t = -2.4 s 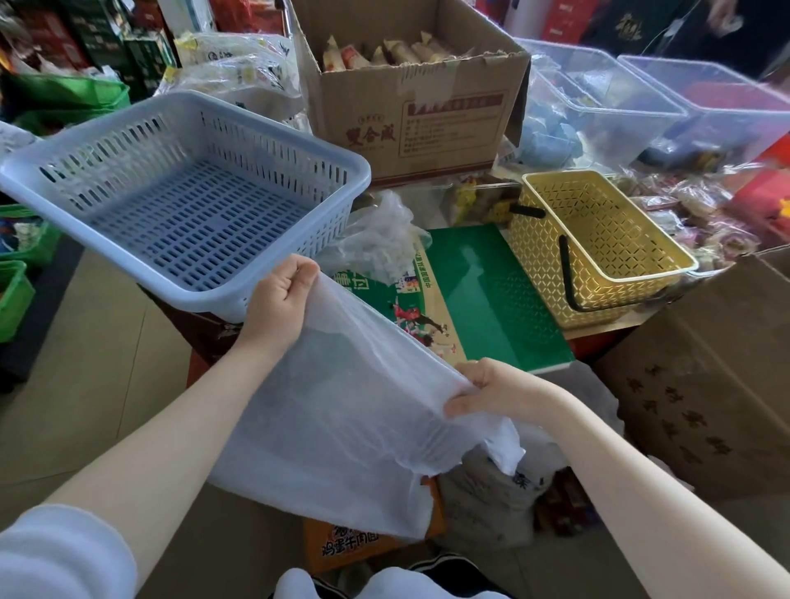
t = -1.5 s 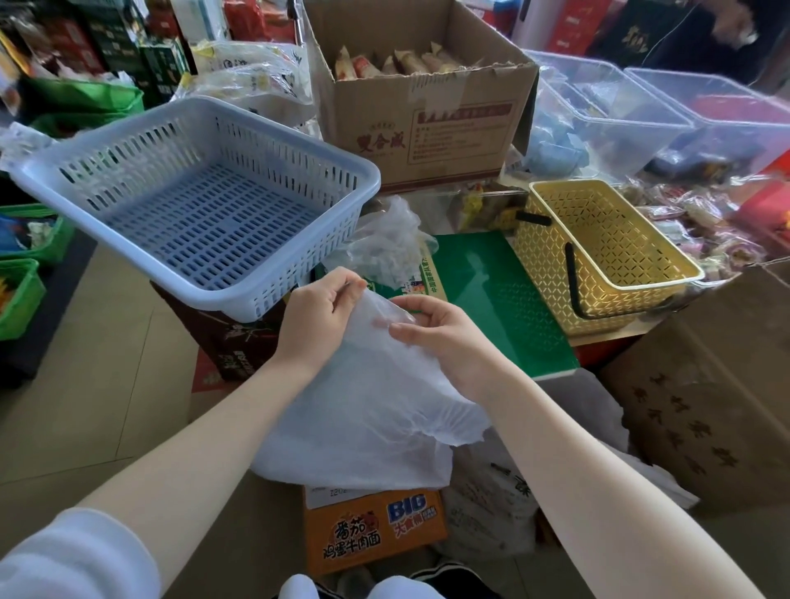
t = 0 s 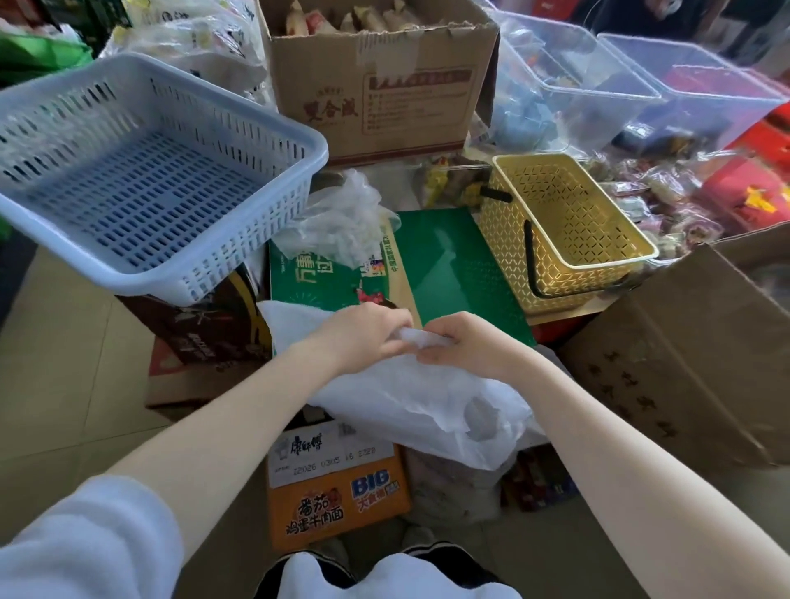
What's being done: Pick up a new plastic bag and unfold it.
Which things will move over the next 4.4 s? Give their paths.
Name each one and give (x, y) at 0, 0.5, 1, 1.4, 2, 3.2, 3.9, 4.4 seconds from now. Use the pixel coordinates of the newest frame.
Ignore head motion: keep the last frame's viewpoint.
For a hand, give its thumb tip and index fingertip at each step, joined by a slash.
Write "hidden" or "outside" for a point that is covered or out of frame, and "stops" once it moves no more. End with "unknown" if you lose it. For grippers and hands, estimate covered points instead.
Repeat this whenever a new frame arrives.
white translucent plastic bag: (407, 395) (388, 385) (405, 387) (391, 391) (392, 382) (430, 390) (411, 406) (440, 404)
left hand: (415, 346)/(401, 342) (397, 326)/(382, 335) (403, 315)/(386, 322) (389, 336)/(374, 341) (370, 320)/(362, 344) (417, 310)/(420, 311) (385, 299)/(390, 310) (443, 357)/(445, 356)
right hand: (419, 356)/(439, 358) (521, 313)/(524, 321) (508, 325)/(510, 311) (513, 288)/(510, 282) (499, 277)/(490, 279) (450, 285)/(466, 294) (444, 284)/(437, 297) (481, 260)/(472, 275)

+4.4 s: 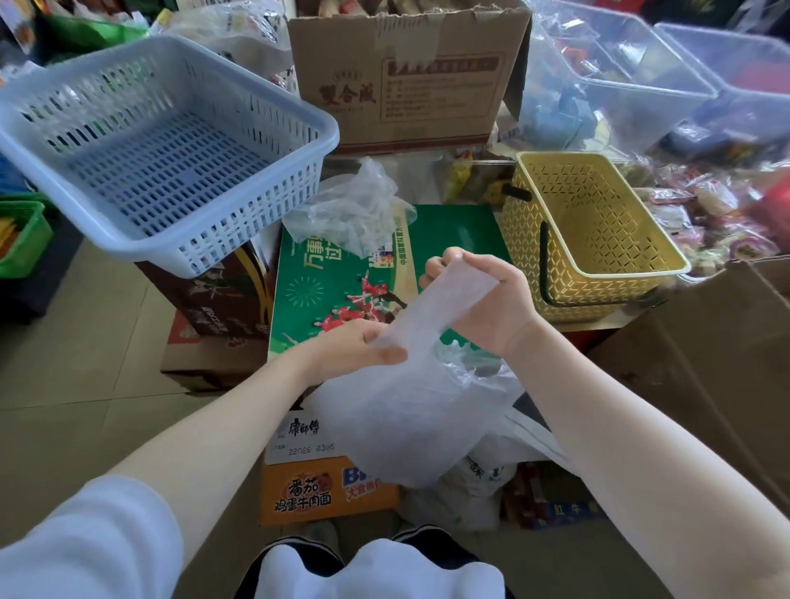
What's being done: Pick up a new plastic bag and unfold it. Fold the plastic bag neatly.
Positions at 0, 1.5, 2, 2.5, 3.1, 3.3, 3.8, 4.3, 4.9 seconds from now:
white translucent plastic bag: (407, 401) (395, 305) (393, 293) (364, 288) (357, 296) (365, 294) (378, 291) (367, 291) (362, 303)
left hand: (421, 353)/(424, 353) (389, 293)/(384, 270) (401, 346)/(390, 323) (322, 345)/(323, 344) (382, 352)/(376, 330) (373, 349)/(384, 338) (359, 345)/(379, 331) (349, 351)/(339, 305) (313, 373)/(319, 343)
right hand: (461, 254)/(455, 271) (399, 302)/(406, 282) (430, 352)/(437, 330) (398, 326)/(402, 334) (448, 340)/(463, 321) (489, 329)/(485, 314) (504, 354)/(495, 316) (348, 349)/(359, 311) (370, 373)/(391, 326)

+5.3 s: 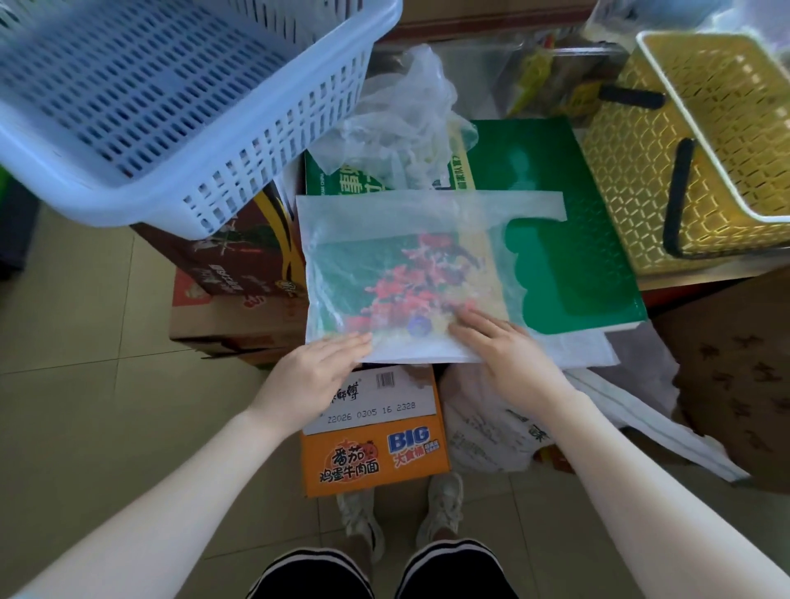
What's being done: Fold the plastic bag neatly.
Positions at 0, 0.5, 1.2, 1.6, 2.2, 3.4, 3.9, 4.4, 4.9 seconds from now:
white translucent plastic bag: (420, 274) (449, 301) (456, 301) (464, 301) (465, 293) (461, 293) (479, 296) (469, 303) (585, 234)
left hand: (360, 363)/(371, 344) (351, 312)/(358, 319) (418, 290)/(394, 261) (432, 297)/(410, 247) (439, 307)/(413, 245) (532, 313)/(522, 268) (472, 296)/(435, 246) (457, 292)/(414, 261) (573, 271)/(551, 236)
right hand: (485, 354)/(453, 323) (499, 300)/(506, 311) (486, 270)/(496, 278) (517, 261)/(519, 274) (509, 274)/(507, 247) (545, 300)/(572, 261) (521, 288)/(537, 248) (514, 289)/(529, 280) (604, 277)/(597, 273)

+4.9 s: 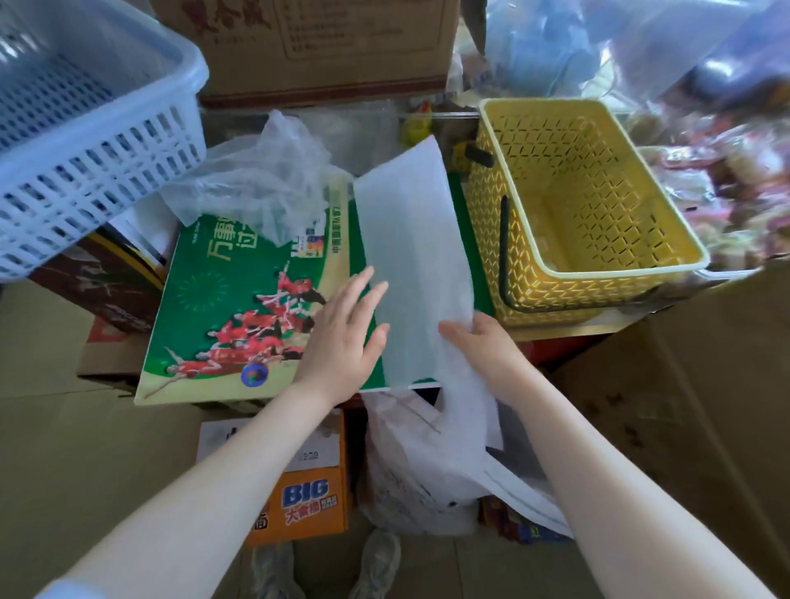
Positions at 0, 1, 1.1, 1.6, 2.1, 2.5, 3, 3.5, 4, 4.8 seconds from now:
white translucent plastic bag: (420, 284) (427, 329) (423, 319) (410, 314) (417, 311) (404, 314) (405, 312) (416, 311) (415, 315) (419, 307)
left hand: (386, 321)/(382, 285) (400, 415)/(402, 373) (392, 365)/(381, 378) (372, 336)/(359, 288) (409, 346)/(391, 298) (415, 364)/(383, 291) (416, 370)/(383, 292) (400, 377)/(399, 315) (386, 384)/(375, 358) (367, 350)/(379, 347)
right hand: (439, 327)/(434, 323) (461, 353)/(458, 347) (465, 325)/(475, 319) (446, 311)/(455, 331) (452, 314)/(455, 286) (419, 301)/(440, 265) (420, 313)/(436, 277) (421, 355)/(447, 308) (445, 387)/(434, 352) (438, 385)/(443, 348)

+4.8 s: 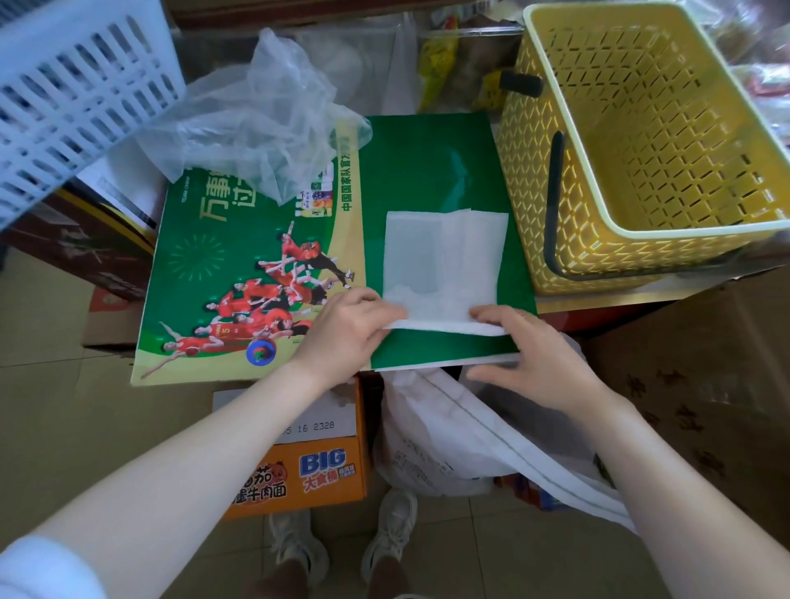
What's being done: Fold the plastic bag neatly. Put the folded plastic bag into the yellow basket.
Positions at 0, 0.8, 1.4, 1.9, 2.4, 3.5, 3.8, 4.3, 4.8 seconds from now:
white translucent plastic bag: (444, 274) (411, 299) (410, 295) (392, 291) (400, 291) (629, 79) (624, 166) (635, 195) (635, 195)
left hand: (386, 324)/(398, 320) (358, 296)/(352, 307) (353, 305)/(365, 265) (392, 305)/(375, 251) (393, 325)/(371, 250) (450, 95)/(463, 84) (480, 197)/(498, 199) (386, 187)/(395, 178) (274, 194)/(264, 147)
right hand: (468, 363)/(472, 321) (461, 273)/(467, 291) (455, 259)/(459, 274) (406, 280)/(407, 248) (430, 292)/(438, 249) (672, 105)/(668, 131) (666, 179)/(645, 184) (558, 38)/(548, 24) (380, 191)/(370, 203)

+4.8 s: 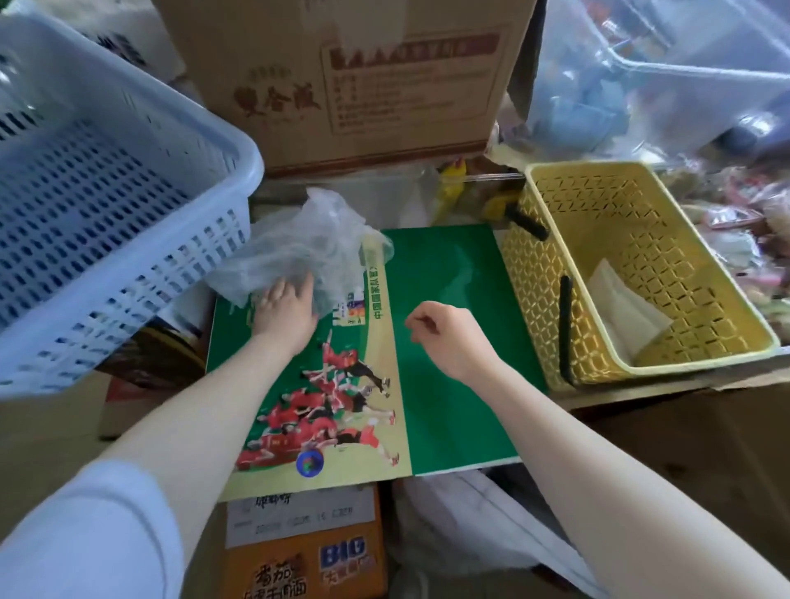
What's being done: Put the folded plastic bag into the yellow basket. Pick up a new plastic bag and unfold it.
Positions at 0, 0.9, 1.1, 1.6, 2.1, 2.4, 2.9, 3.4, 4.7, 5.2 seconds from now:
white translucent plastic bag: (627, 315) (623, 315) (607, 317) (610, 278) (784, 221) (597, 228) (384, 378) (380, 467) (433, 422) (439, 395)
crumpled clear plastic bag: (302, 253) (332, 302) stops
left hand: (313, 305)/(304, 264) (570, 344)/(591, 289) (567, 328)/(578, 281) (588, 284)/(608, 243) (702, 229)/(671, 242) (557, 186)/(564, 205) (352, 408)/(347, 383) (325, 389)/(333, 390) (374, 471)/(404, 440) (405, 380)/(395, 380)
right hand: (419, 317)/(408, 323) (680, 297)/(675, 294) (649, 299)/(649, 299) (660, 255)/(658, 260) outside (745, 121)/(693, 124) (424, 365)/(417, 356) (454, 442)/(422, 452) (460, 491)/(444, 425) (476, 394)/(490, 423)

